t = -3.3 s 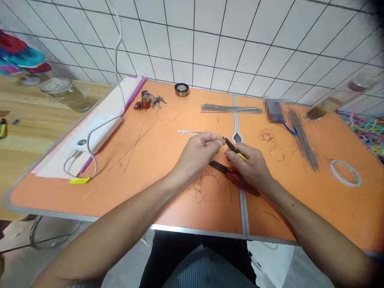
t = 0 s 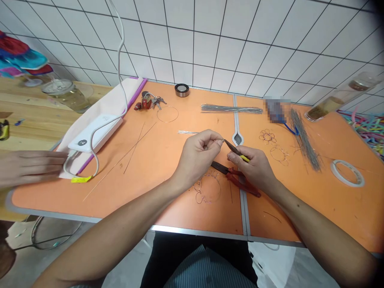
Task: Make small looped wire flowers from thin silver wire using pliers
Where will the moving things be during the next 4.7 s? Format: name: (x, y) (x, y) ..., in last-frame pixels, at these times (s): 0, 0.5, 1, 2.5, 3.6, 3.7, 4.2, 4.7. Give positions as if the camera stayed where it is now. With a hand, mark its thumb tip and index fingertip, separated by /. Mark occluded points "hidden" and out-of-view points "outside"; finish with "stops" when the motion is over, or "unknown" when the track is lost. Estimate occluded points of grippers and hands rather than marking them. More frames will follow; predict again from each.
right hand: (227, 154)/(235, 164) (227, 154)/(236, 164) (227, 152)/(232, 162) (228, 151)/(228, 155) (230, 149)/(228, 153) (230, 149)/(229, 154) (229, 150)/(230, 158) (228, 151)/(232, 158)

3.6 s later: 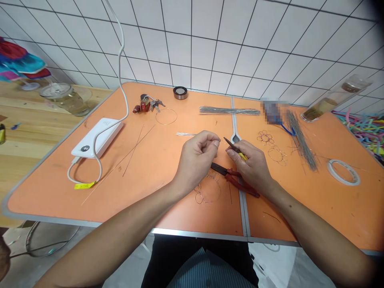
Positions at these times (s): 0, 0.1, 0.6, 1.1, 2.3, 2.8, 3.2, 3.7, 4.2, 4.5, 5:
right hand: (228, 151)/(227, 155) (229, 150)/(227, 155) (227, 151)/(229, 159) (227, 152)/(231, 160) (227, 153)/(233, 162) (227, 154)/(231, 162) (227, 153)/(228, 159) (228, 154)/(232, 162) (225, 156)/(234, 167) (222, 157)/(226, 167) (223, 153)/(228, 164)

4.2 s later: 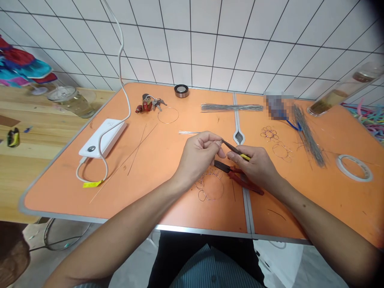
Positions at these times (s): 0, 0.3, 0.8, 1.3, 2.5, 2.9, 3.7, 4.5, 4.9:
right hand: (227, 153)/(236, 164) (224, 154)/(228, 164) (226, 150)/(230, 161) (227, 151)/(230, 160) (225, 154)/(233, 166) (225, 153)/(230, 165) (228, 151)/(237, 162) (226, 153)/(236, 165) (227, 150)/(232, 160)

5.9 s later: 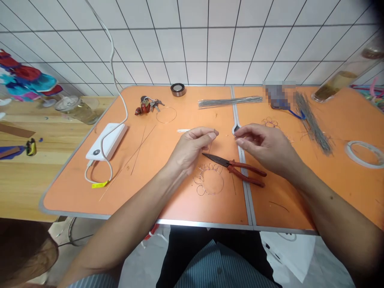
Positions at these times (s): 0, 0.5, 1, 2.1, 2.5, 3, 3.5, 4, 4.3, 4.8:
looped wire flower ring: (209, 179) (209, 179) (209, 179) (219, 149) (236, 145) (225, 128) (220, 125) (223, 128) (221, 132) (220, 131)
short thin silver wire: (212, 142) (220, 144) hidden hidden hidden hidden hidden hidden hidden hidden
left hand: (218, 133)/(215, 133) (223, 137)/(219, 137) (213, 159)/(201, 160) (217, 151)/(201, 136) (208, 117)/(222, 133) (223, 138)/(217, 129) (217, 132)/(213, 122) (220, 136)/(215, 126) (220, 132)/(215, 126) (224, 120)/(217, 126)
right hand: (237, 138)/(235, 138) (219, 147)/(223, 149) (232, 138)/(231, 140) (232, 157)/(240, 155) (252, 144)/(248, 140) (235, 126)/(236, 126) (231, 125)/(231, 124) (233, 125)/(234, 126) (228, 134)/(230, 134) (228, 127)/(230, 129)

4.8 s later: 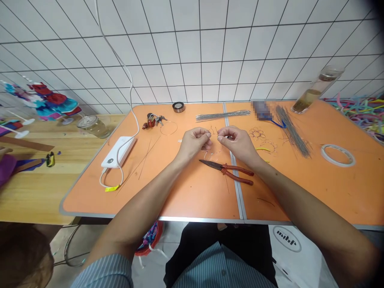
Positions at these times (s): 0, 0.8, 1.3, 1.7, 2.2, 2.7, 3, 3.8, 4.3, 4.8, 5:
looped wire flower ring: (212, 141) (213, 143) (213, 144) (213, 144) (214, 145) (214, 145) (214, 145) (213, 150) (211, 150) (215, 158) (215, 159)
left hand: (215, 132)/(210, 137) (210, 130)/(205, 135) (211, 130)/(206, 135) (212, 130)/(207, 135) (214, 131)/(209, 136) (213, 131)/(209, 136) (213, 131)/(208, 136) (213, 134)/(210, 139) (213, 135)/(210, 140) (226, 143)/(219, 149) (229, 145)/(221, 153)
right hand: (218, 137)/(220, 139) (224, 139)/(223, 142) (224, 141)/(224, 144) (224, 141)/(222, 145) (224, 142)/(222, 145) (224, 142)/(222, 145) (224, 142)/(222, 146) (224, 146)/(222, 150) (218, 148)/(219, 152) (221, 140)/(220, 143) (221, 144)/(220, 146)

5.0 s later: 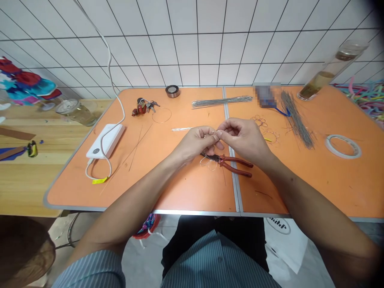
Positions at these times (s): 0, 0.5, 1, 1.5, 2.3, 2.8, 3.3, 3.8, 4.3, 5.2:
red-handled pliers: (223, 161) (223, 161) (223, 161) (223, 161) (223, 161) (231, 158) (235, 133) (230, 92) (227, 112) (226, 112)
looped wire flower ring: (212, 150) (212, 149) (212, 150) (212, 150) (195, 135) (194, 127) (194, 122) (205, 132) (211, 141) (211, 145)
left hand: (228, 134)/(219, 143) (222, 142)/(218, 141) (224, 139)/(218, 145) (225, 139)/(216, 144) (200, 120)/(194, 125) (197, 115)/(192, 120) (196, 114)/(194, 118) (209, 126)/(205, 129) (217, 134)/(212, 137) (217, 141)/(216, 139)
right hand: (219, 134)/(218, 135) (220, 132)/(220, 134) (221, 132)/(220, 133) (220, 130)/(221, 132) (229, 167)/(232, 160) (235, 162)/(242, 169) (230, 142)/(231, 151) (210, 120)/(221, 107) (215, 133)/(218, 120) (219, 131)/(221, 120)

